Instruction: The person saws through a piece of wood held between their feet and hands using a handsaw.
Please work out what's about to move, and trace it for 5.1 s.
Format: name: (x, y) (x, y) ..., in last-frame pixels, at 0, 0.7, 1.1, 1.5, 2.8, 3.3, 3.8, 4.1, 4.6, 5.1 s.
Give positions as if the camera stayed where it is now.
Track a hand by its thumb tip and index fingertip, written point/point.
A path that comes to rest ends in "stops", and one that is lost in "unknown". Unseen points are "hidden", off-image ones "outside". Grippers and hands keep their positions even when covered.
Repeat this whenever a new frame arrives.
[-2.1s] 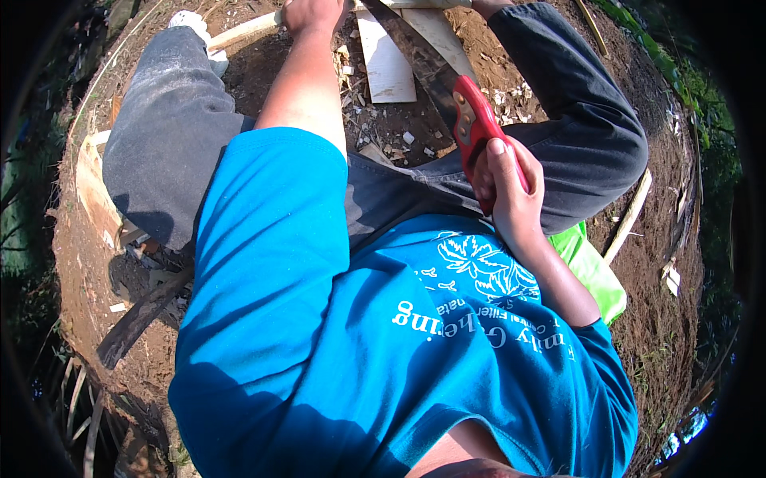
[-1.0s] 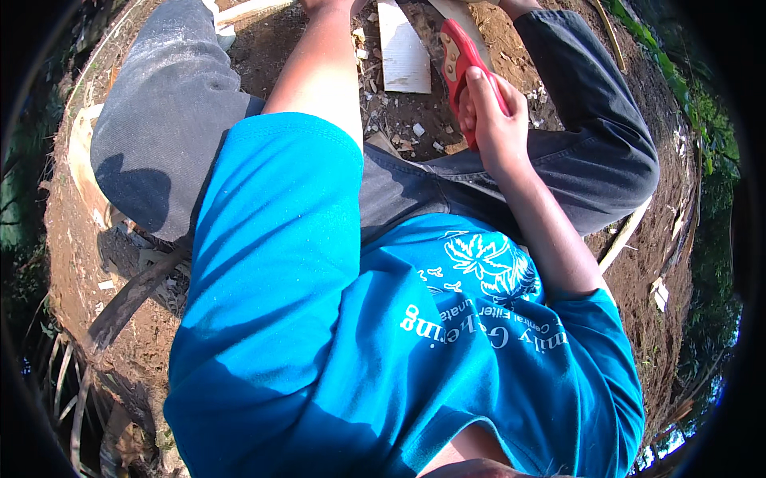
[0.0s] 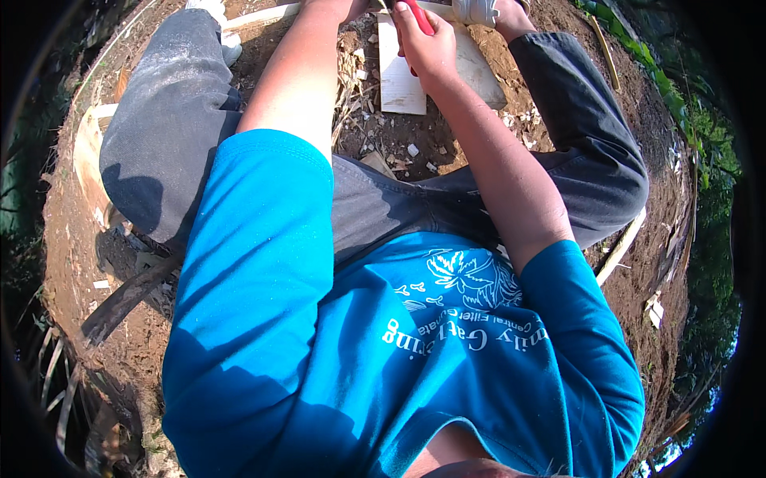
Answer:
red-handled handsaw: (407, 10) (443, 69) (462, 94) (421, 25) (403, 21) (392, 21) (413, 25) (408, 19) (411, 20) (452, 65)
long narrow wooden slat: (290, 12) (285, 23) (286, 25) (283, 26) (267, 29) (269, 51) (292, 41) (271, 37) stops
left hand: outside (351, 1)/(342, 9) outside/(344, 7) (349, 0)/(336, 7) (328, 6)/(323, 10) (344, 24)/(333, 20) (350, 32)/(345, 21) (338, 22)/(330, 17) stops
right hand: (400, 2)/(393, 20) (457, 111)/(449, 135) (484, 144)/(474, 167) (422, 28)/(419, 54) (406, 45)/(410, 69) (408, 43)/(408, 65) (425, 51)/(428, 74) (418, 47)/(421, 71) (422, 48)/(425, 73) (478, 103)/(472, 133)

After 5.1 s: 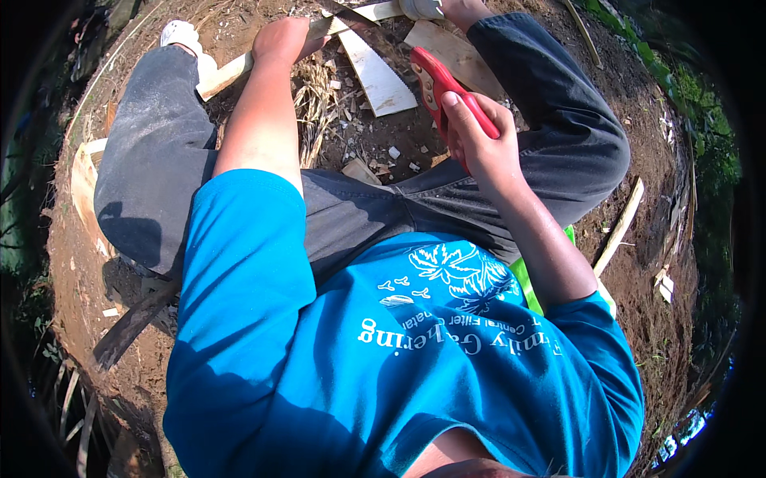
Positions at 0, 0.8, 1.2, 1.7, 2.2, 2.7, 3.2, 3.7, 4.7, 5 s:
red-handled handsaw: (414, 62) (370, 42) (387, 42) (397, 51) (383, 51) (396, 56) (388, 47) (421, 75) (414, 75) (378, 50)
long narrow wooden slat: (249, 62) (294, 36) (312, 27) (307, 35) (311, 31) (321, 37) (259, 72) stops
left hand: (310, 31)/(296, 28) (309, 41)/(293, 33) (316, 44)/(309, 35) (312, 43)/(303, 34) (311, 42)/(320, 24) (323, 45)/(314, 34) (335, 47)/(314, 40) stops
right hand: (444, 96)/(445, 127) (365, 79)/(377, 90) (385, 81)/(393, 93) (398, 92)/(400, 101) (390, 90)/(399, 103) (404, 97)/(409, 109) (408, 83)/(413, 105) (446, 121)/(452, 143) (435, 120)/(438, 141) (388, 89)/(400, 114)

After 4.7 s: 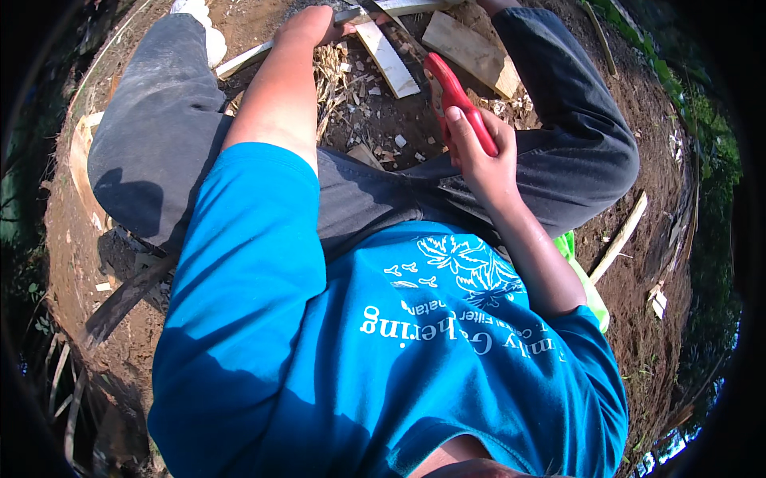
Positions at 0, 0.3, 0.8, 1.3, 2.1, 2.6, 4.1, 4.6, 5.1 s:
red-handled handsaw: (429, 65) (393, 35) (401, 33) (404, 43) (406, 39) (402, 25) (391, 23) (393, 25) (405, 54)
long narrow wooden slat: (266, 49) (266, 47) (257, 49) (256, 48) (260, 52) (270, 46) (273, 45) (344, 22) (347, 24)
left hand: (354, 30)/(325, 21) (351, 27)/(325, 20) (334, 31)/(327, 22) (332, 30)/(327, 21) (325, 35)/(319, 23) (333, 28)/(324, 20) (335, 34)/(324, 25) stops
right hand: (446, 112)/(447, 134) (400, 76)/(410, 102) (399, 56)/(404, 79) (411, 81)/(417, 106) (420, 75)/(421, 95) (414, 59)/(418, 82) (406, 51)/(394, 69) (401, 57)/(409, 85) (420, 89)/(419, 120)

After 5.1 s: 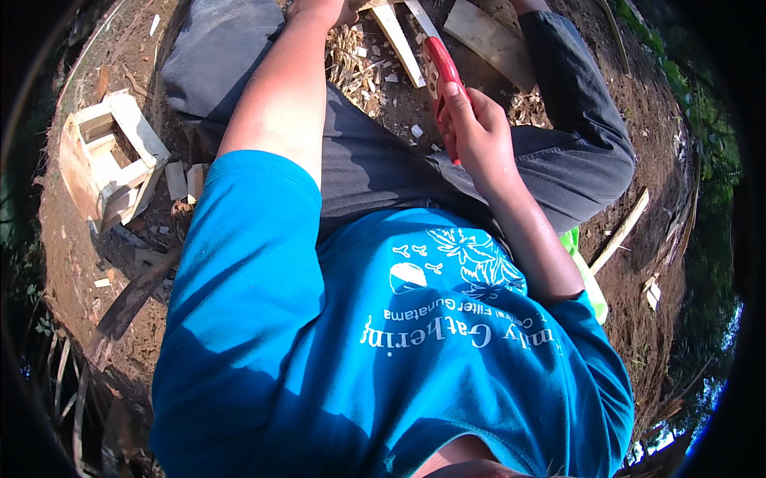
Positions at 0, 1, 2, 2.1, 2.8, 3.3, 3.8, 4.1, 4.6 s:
red-handled handsaw: (432, 45) (425, 9) outside outside (421, 19) outside outside (422, 20) (434, 39)
right hand: (448, 85)/(443, 116) (433, 34)/(427, 54) outside/(404, 20) outside/(403, 21) (437, 65)/(436, 86) (418, 29)/(417, 50) (401, 8)/(402, 30) (441, 61)/(441, 87) (455, 85)/(449, 104)

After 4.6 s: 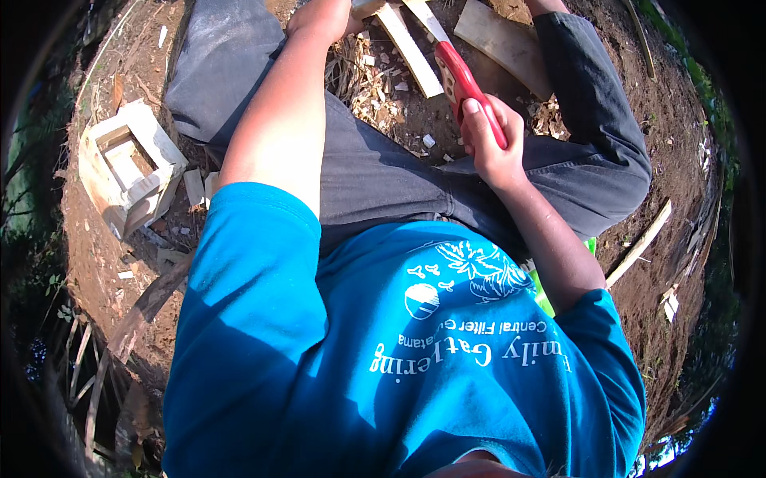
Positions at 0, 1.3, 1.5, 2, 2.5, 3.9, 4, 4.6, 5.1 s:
red-handled handsaw: (443, 50) (423, 21) (414, 9) (431, 43) (429, 31) (450, 2) (434, 8) (457, 60) (428, 21)
right hand: (464, 102)/(459, 120) (419, 39)/(420, 60) (407, 13)/(409, 35) (444, 88)/(445, 108) (438, 78)/(439, 95) (455, 23)/(452, 52) (452, 44)/(448, 67) (474, 112)/(474, 134) (425, 23)/(426, 50)

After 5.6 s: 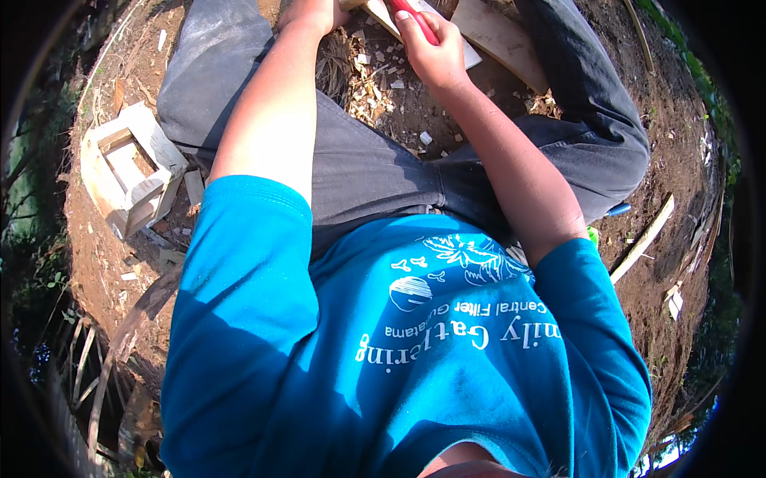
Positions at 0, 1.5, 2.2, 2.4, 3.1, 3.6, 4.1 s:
red-handled handsaw: (402, 8) (427, 18) (413, 12) outside (700, 118) (646, 142) (663, 123)
long narrow wooden slat: (348, 4) outside (338, 0) (343, 3) outside (325, 18) (333, 19)
left hand: (341, 12)/(328, 7) (344, 17)/(319, 10) (340, 17)/(320, 13) (342, 24)/(324, 16) outside outside outside
right hand: (399, 12)/(402, 34) (449, 62)/(452, 86) (430, 54)/(434, 78) (392, 14)/(399, 35) (708, 187)/(693, 165) (620, 141)/(616, 136) outside

